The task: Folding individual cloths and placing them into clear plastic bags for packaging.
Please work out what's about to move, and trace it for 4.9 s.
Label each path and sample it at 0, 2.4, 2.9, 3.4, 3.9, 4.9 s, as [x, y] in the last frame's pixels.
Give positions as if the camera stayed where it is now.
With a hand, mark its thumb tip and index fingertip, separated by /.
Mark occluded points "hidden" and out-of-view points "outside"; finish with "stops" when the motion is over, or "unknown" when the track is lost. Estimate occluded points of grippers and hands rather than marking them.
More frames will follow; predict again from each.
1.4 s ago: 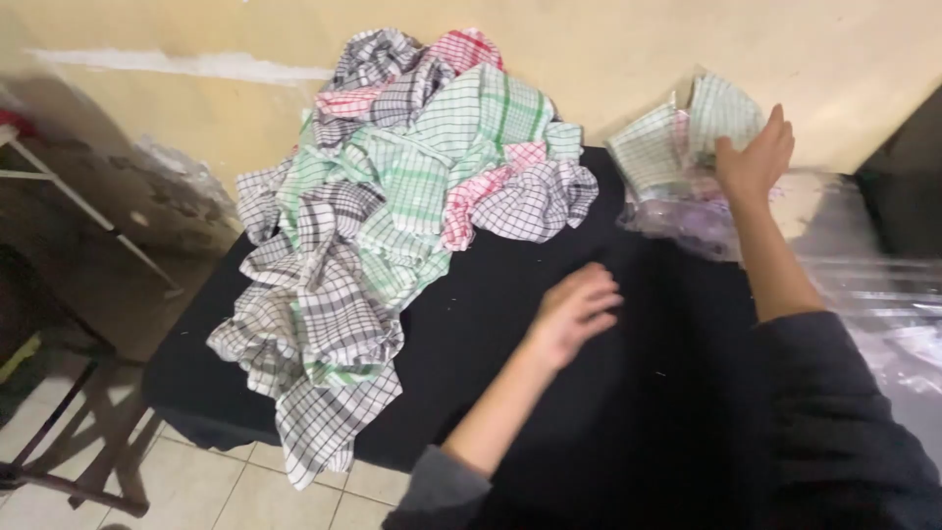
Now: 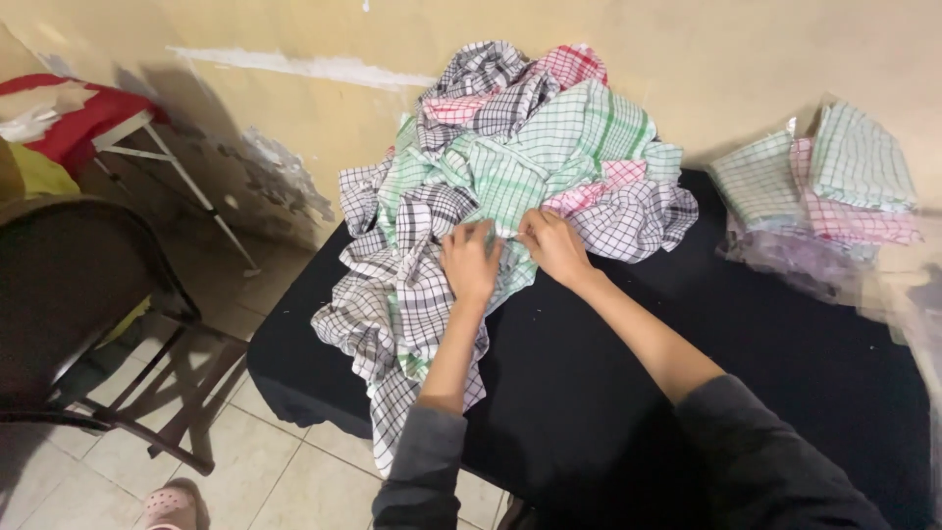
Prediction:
green and white checked cloth: [503, 209] [802, 441] [820, 527] [807, 514] outside [717, 383]
left hand: [500, 244]/[490, 226] [659, 219]/[682, 242] [798, 392]/[777, 385] [547, 427]/[554, 419] [466, 431]/[484, 411] [473, 452]/[495, 444]
right hand: [521, 237]/[524, 233] outside [868, 369]/[859, 346] unknown

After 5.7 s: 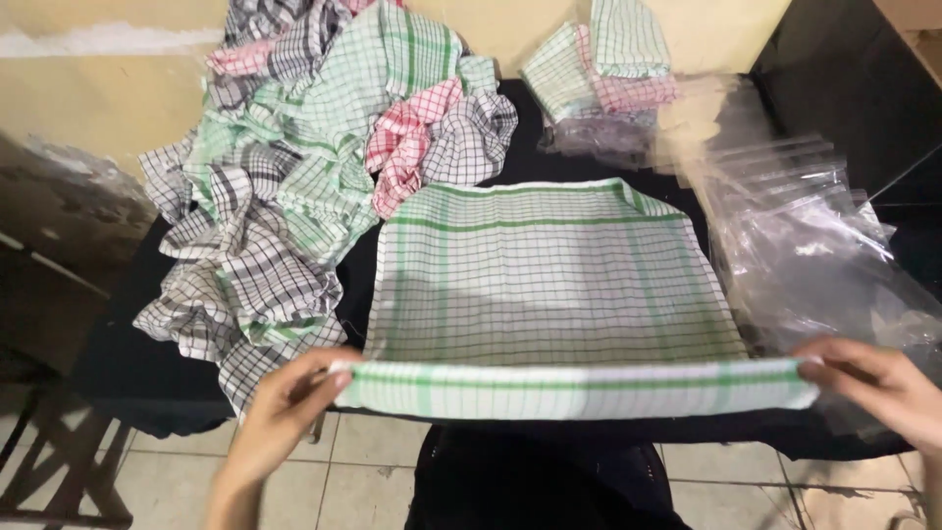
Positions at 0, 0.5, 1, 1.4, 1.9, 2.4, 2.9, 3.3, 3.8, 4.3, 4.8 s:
green and white checked cloth: [552, 302] [553, 288] [552, 285] [549, 287] [541, 280] [542, 286] [545, 284] [546, 291] [544, 288] [552, 312] [550, 320]
left hand: [346, 380]/[362, 359] [375, 272]/[381, 257] [381, 268]/[386, 256] [383, 294]/[360, 265] [365, 335]/[347, 289] [368, 353]/[368, 318] [409, 245]/[414, 224] [436, 211]/[454, 194] [423, 206]/[414, 195] [385, 275]/[383, 269] [381, 347]/[383, 342]
right hand: [807, 370]/[788, 366] [714, 261]/[708, 256] [698, 255]/[692, 246] [709, 288]/[722, 249] [729, 329]/[740, 266] [724, 344]/[717, 296] [669, 262]/[658, 241] [639, 221]/[629, 205] [675, 193]/[676, 186] [730, 273]/[713, 257] [726, 354]/[701, 323]

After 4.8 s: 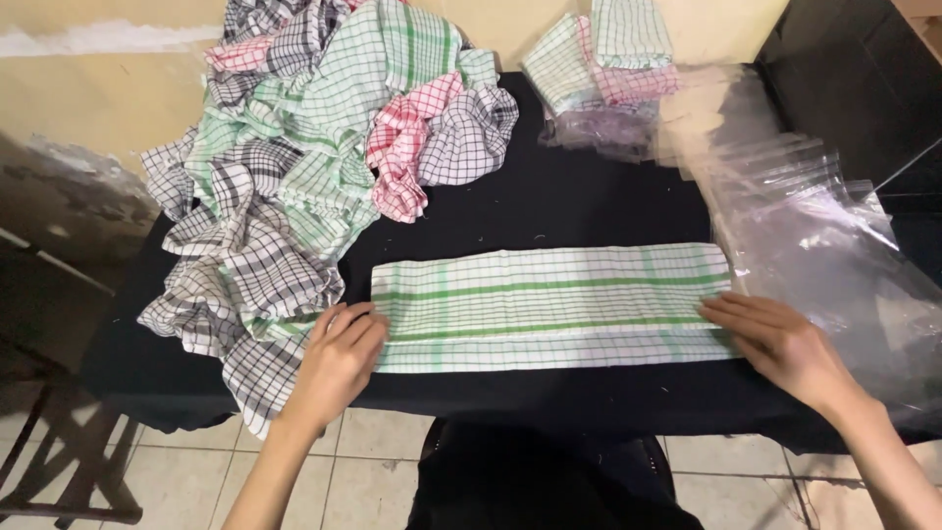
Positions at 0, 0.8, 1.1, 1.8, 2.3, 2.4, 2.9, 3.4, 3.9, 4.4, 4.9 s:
green and white checked cloth: [552, 309] [552, 308] [553, 309] [546, 306] [543, 306] [542, 300] [543, 272] [508, 273] [512, 272] [507, 273] [502, 273]
left hand: [382, 338]/[384, 332] [376, 354]/[377, 360] [377, 357]/[380, 355] [505, 301]/[496, 258] [384, 278]/[380, 270] [380, 260]/[375, 253] [367, 232]/[363, 219] [369, 235]/[371, 226] [488, 271]/[498, 252] [578, 283]/[585, 264] [554, 285]/[554, 277]
right hand: [730, 343]/[705, 311] [734, 359]/[709, 328] [735, 361]/[709, 334] [580, 308]/[579, 260] [695, 268]/[705, 270] [700, 258]/[708, 256] [685, 251]/[712, 199] [592, 241]/[607, 188] [598, 213]/[590, 204] [567, 211]/[563, 208] [553, 221]/[551, 215]

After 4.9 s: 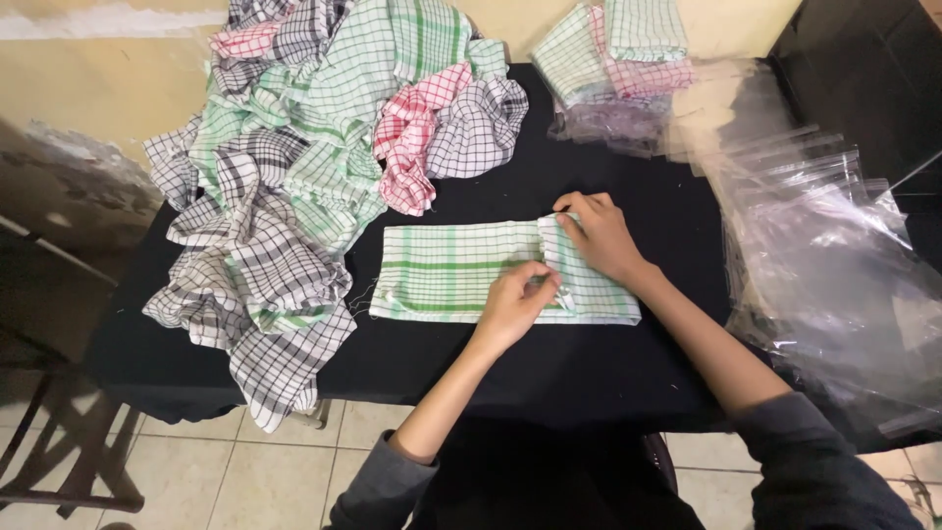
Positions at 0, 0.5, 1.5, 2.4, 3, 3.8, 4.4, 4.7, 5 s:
green and white checked cloth: [508, 271] [512, 271] [507, 271] [509, 275] [473, 272] [462, 275] [459, 277] [460, 274] [452, 274]
left hand: [560, 284]/[560, 276] [570, 299]/[565, 246] [601, 284]/[570, 235] [620, 299]/[617, 298] [489, 284]/[492, 274] [476, 328]/[443, 305] [543, 327]/[488, 287] [555, 318]/[498, 282] [502, 301]/[492, 298]
right hand: [560, 219]/[558, 213] [574, 211]/[571, 203] [582, 223]/[585, 219] [607, 206]/[603, 207] [536, 218]/[527, 208] [509, 233]/[501, 214] [480, 244]/[461, 230] [488, 244]/[463, 226] [484, 213]/[473, 224]

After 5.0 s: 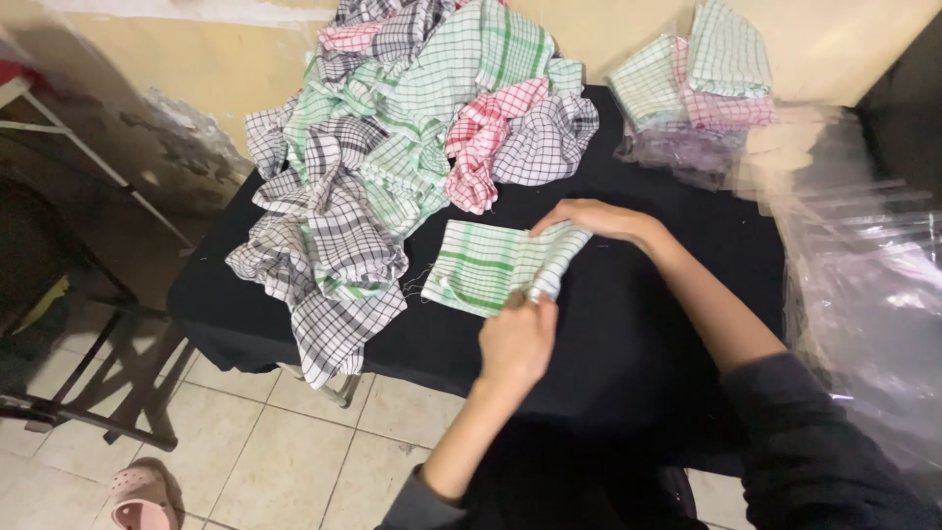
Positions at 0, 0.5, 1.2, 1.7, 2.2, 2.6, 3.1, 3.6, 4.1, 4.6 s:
green and white checked cloth: [505, 268] [489, 263] [484, 267] [479, 270] [556, 245] [604, 253] stops
clear plastic bag: hidden hidden hidden hidden hidden hidden [892, 317] [693, 246] [622, 238] [545, 260]
left hand: [549, 301]/[539, 298] [454, 263]/[463, 275] [448, 305]/[423, 270] [458, 297]/[430, 277] [505, 253]/[495, 225] [558, 213]/[551, 196] [557, 203]/[558, 198] [604, 226]/[621, 244] [582, 236]/[583, 229] [500, 238]/[539, 248]
right hand: [543, 215]/[529, 226] [510, 237]/[510, 226] [501, 235]/[491, 206] [489, 247]/[493, 216] [585, 231]/[601, 205] [850, 263]/[865, 249] [854, 287]/[852, 277] [661, 289]/[643, 275] [603, 273]/[606, 232] [563, 273]/[559, 271]

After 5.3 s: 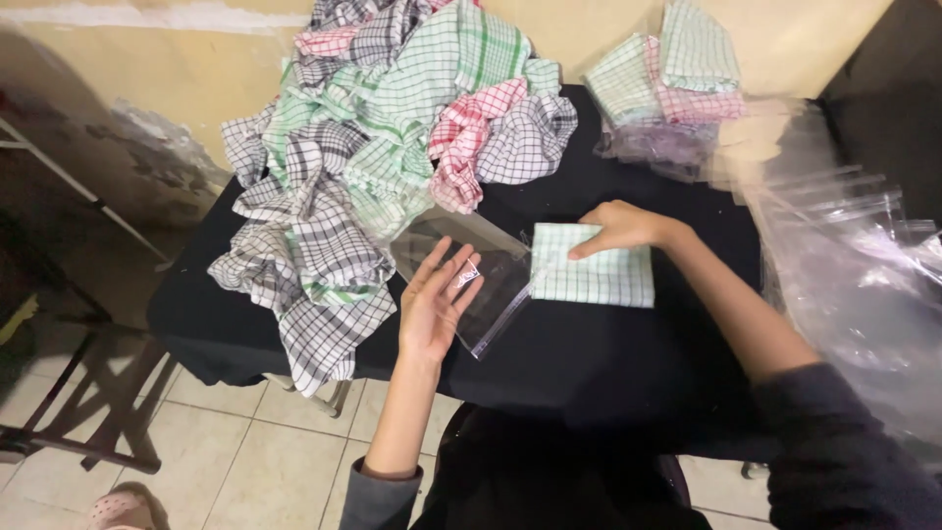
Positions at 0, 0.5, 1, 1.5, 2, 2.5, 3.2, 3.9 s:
green and white checked cloth: [592, 265] [592, 293] [566, 282] [564, 290] [571, 293] [583, 301] [587, 302] [570, 284]
clear plastic bag: [461, 275] [468, 258] [488, 230] [503, 228] [506, 223] [527, 217] [522, 232] [520, 199]
left hand: [452, 266]/[449, 239] [448, 246]/[434, 219] [477, 242]/[471, 204] [521, 260]/[486, 201] [535, 259]/[500, 198] [563, 277]/[527, 201] [568, 288]/[521, 207] [537, 250]/[522, 205]
right hand: [569, 258]/[575, 235] [597, 264]/[587, 243] [579, 259]/[567, 243] [585, 249]/[574, 236] [603, 242]/[607, 228] [588, 255]/[624, 237] [600, 239]/[596, 233] [588, 252]/[579, 240]

